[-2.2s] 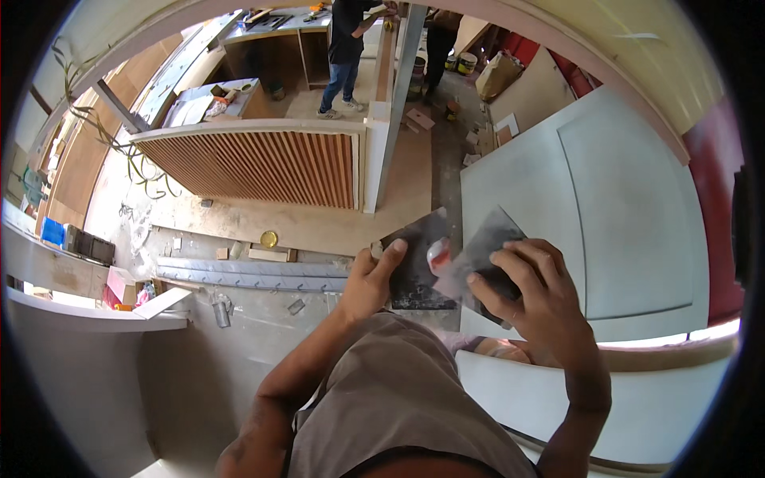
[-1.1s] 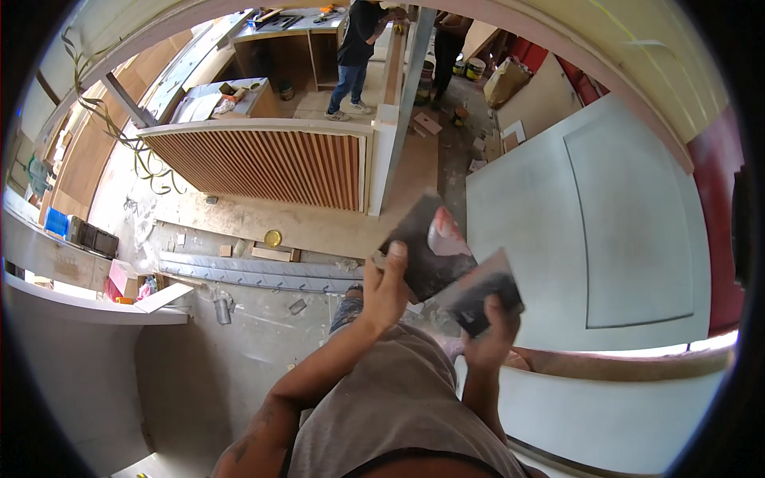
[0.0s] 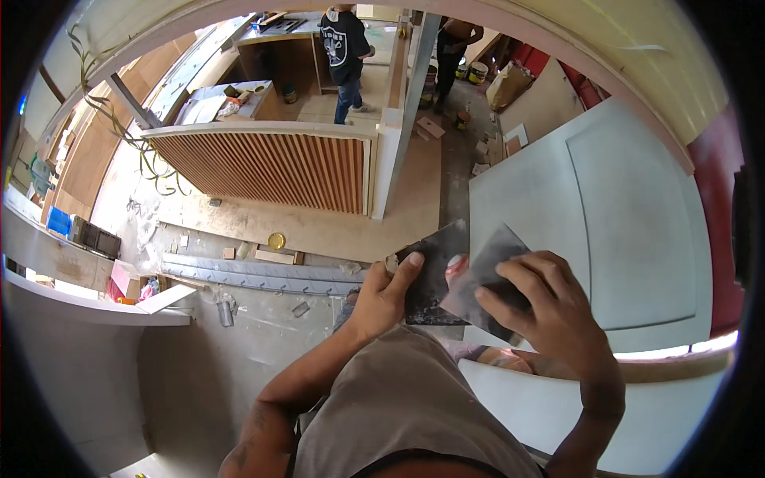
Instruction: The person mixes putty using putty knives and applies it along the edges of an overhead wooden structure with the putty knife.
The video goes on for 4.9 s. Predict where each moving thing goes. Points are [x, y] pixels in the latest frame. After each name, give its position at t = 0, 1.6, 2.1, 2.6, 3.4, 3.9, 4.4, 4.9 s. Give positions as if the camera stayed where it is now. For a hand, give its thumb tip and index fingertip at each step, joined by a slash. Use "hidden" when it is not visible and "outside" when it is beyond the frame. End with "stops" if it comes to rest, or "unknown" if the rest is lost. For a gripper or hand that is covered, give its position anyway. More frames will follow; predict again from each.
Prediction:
wide metal putty knife: [432, 275] [447, 300] [443, 293] [429, 289] [451, 274] [459, 311] [454, 288] [444, 288]
smaller dark metal putty knife: [490, 282] [556, 259] [503, 293] [473, 281] [539, 268] [575, 269] [529, 286] [502, 284]
left hand: [413, 247]/[430, 251] [434, 287]/[440, 276] [421, 262]/[437, 268] [409, 263]/[422, 264] [419, 251]/[438, 250] [444, 299]/[452, 287] [431, 257]/[450, 261] [435, 255]/[446, 259]
right hand: [511, 307]/[485, 295] [540, 278]/[554, 260] [502, 305]/[501, 295] [492, 313]/[474, 302] [528, 278]/[534, 262] [558, 281]/[568, 266] [518, 294]/[522, 281] [517, 309]/[501, 296]

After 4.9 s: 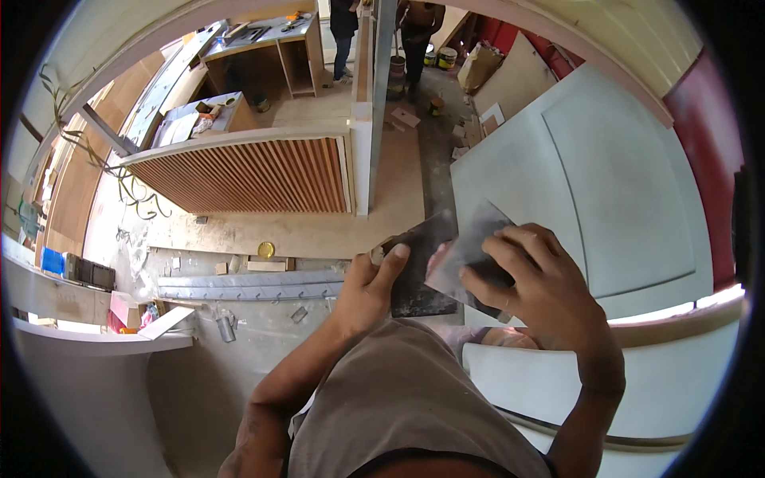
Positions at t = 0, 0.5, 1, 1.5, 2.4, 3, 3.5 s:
wide metal putty knife: [416, 269] [409, 267] [412, 229] [435, 278] [441, 276] [390, 239] [419, 265]
smaller dark metal putty knife: [475, 257] [475, 276] [534, 254] [556, 243] [521, 258] [503, 265] [564, 258]
left hand: [400, 237]/[415, 240] [382, 230]/[404, 236] [366, 216]/[388, 214] [403, 253]/[419, 246] [403, 246]/[423, 248] [355, 234]/[378, 232] [396, 243]/[412, 245]
right hand: [495, 281]/[474, 270] [480, 295]/[458, 287] [518, 267]/[538, 249] [558, 248]/[568, 229] [470, 274]/[476, 253] [490, 275]/[500, 257] [525, 261]/[528, 239]

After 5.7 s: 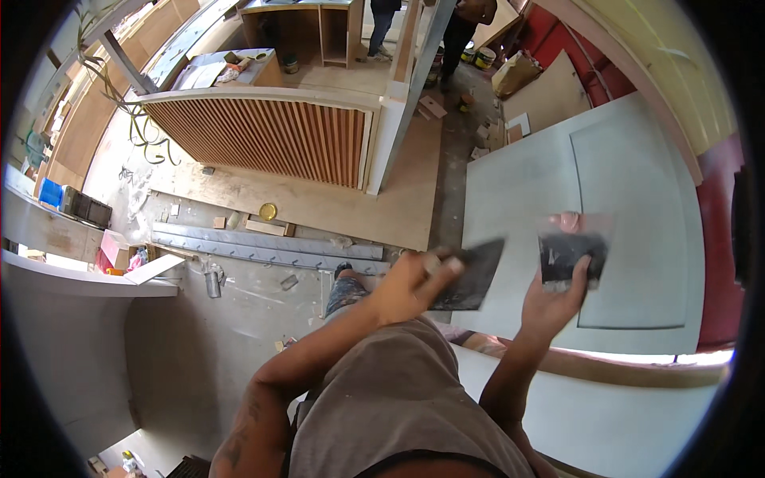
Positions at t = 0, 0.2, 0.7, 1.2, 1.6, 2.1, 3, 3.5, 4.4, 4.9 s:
wide metal putty knife: [469, 275] [471, 271] [469, 296] [466, 266] [418, 212] [429, 232] [395, 202] [330, 190] [309, 203] [309, 206]
smaller dark metal putty knife: [573, 250] [569, 251] [562, 254] [555, 256] [541, 251] [499, 262] hidden hidden hidden hidden
left hand: [458, 264]/[452, 249] [433, 224]/[457, 233] [448, 255]/[461, 258] [443, 230]/[459, 240] [379, 214]/[406, 202] [396, 254]/[435, 227] [390, 213]/[400, 193] [322, 201]/[334, 180] [301, 211]/[316, 191] [303, 213]/[321, 194]
right hand: [564, 257]/[583, 239] [501, 304]/[493, 280] [491, 255]/[492, 240] [511, 258]/[519, 251] [551, 260]/[545, 246] [522, 260]/[500, 240] unknown

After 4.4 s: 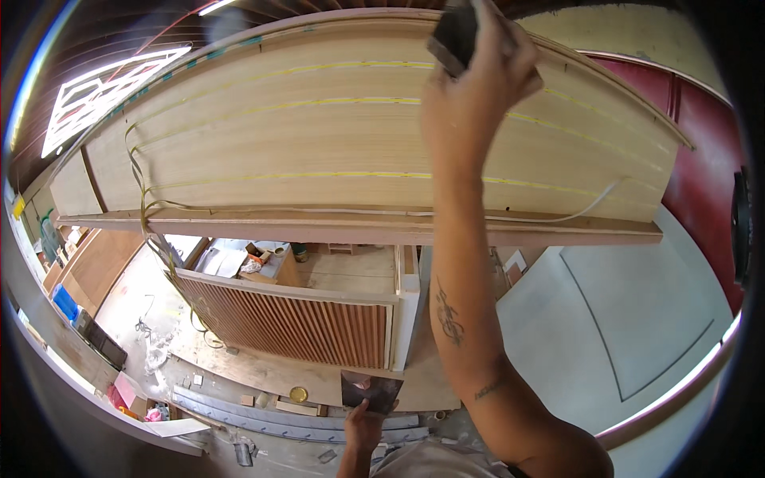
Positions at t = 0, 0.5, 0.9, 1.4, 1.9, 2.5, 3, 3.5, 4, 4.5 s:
wide metal putty knife: [371, 393] [371, 395] [371, 398] [377, 398] [370, 400] [346, 361] [346, 379] [306, 387] [300, 379] [318, 384]
smaller dark metal putty knife: [458, 38] [492, 49] [457, 85] [471, 107] [410, 50] [368, 335] [513, 43] [271, 111] [530, 129] [293, 119]
left hand: [367, 399]/[373, 383] [369, 401]/[377, 385] [367, 404]/[375, 389] [369, 405]/[374, 387] [360, 408]/[368, 389] [302, 337]/[319, 319] [299, 371]/[319, 347] [268, 379]/[286, 358] [255, 376]/[273, 345] [281, 377]/[296, 357]
right hand: [440, 68]/[464, 3] [468, 79]/[491, 19] [447, 115]/[460, 62] [463, 131]/[477, 85] [431, 67]/[437, 19] [392, 376]/[366, 349] [518, 79]/[527, 36] [307, 149]/[289, 105] [514, 171]/[513, 118] [330, 157]/[300, 113]

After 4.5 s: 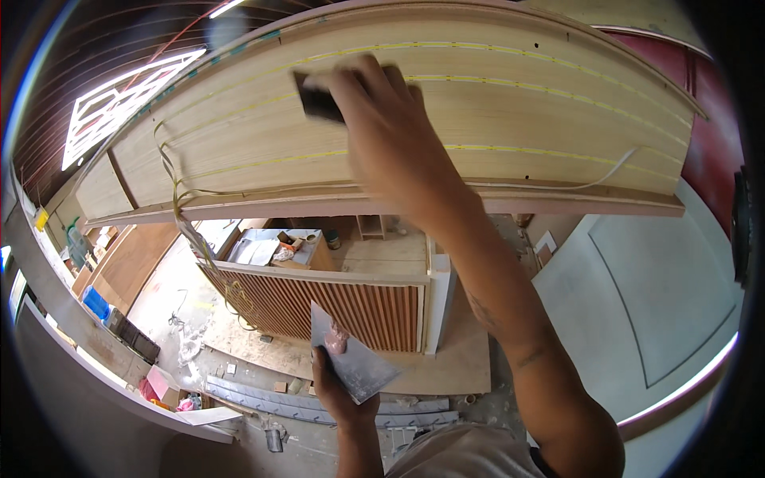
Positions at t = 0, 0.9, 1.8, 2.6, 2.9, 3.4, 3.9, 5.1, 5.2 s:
wide metal putty knife: [349, 355] [478, 347] [494, 318] [457, 352] [431, 360] [429, 363] [453, 364] [476, 294] [452, 300]
smaller dark metal putty knife: [319, 97] [506, 297] [552, 318] [568, 51] [537, 60] [519, 58] [553, 72] [544, 250] [573, 192]
left hand: [313, 348]/[329, 328] [458, 346]/[455, 330] [508, 329]/[499, 300] [454, 360]/[455, 350] [430, 367]/[428, 355] [423, 372]/[425, 363] [448, 375]/[448, 367] [439, 269]/[463, 249] [420, 280]/[445, 256]
right hand: [356, 129]/[325, 91] [526, 290]/[515, 286] [569, 312]/[555, 306] [577, 57]/[586, 15] [550, 92]/[553, 46] [542, 86]/[552, 42] [565, 97]/[577, 55] [553, 271]/[552, 240] [595, 211]/[590, 175]

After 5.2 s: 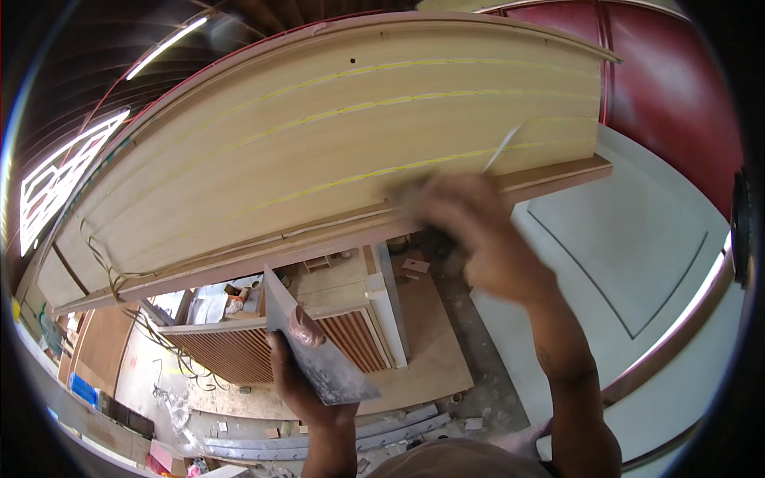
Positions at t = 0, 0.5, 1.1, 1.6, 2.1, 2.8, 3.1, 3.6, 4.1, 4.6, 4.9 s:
wide metal putty knife: [313, 344] [329, 357] [287, 343] [313, 353] [317, 354] [322, 355] [323, 355] [347, 340] [445, 347] [466, 325] [458, 314]
smaller dark metal putty knife: [421, 209] [327, 48] [311, 304] [416, 35] [274, 359] [382, 16] [325, 26] [474, 275] [495, 283] [531, 317] [560, 313]
left hand: [277, 332]/[298, 304] [291, 352]/[309, 330] [250, 328]/[268, 304] [274, 345]/[294, 320] [258, 356]/[270, 336] [285, 349]/[304, 330] [288, 346]/[307, 326] [303, 342]/[329, 321] [421, 352]/[423, 342] [440, 330]/[453, 323] [458, 328]/[463, 312]
right hand: [465, 219]/[433, 187] [352, 62]/[348, 20] [353, 345]/[313, 329] [429, 51]/[433, 11] [320, 378]/[264, 372] [431, 19]/[385, 9] [339, 32]/[305, 19] [474, 280]/[472, 287] [506, 292]/[501, 291] [535, 325]/[534, 312] [572, 316]/[563, 309]

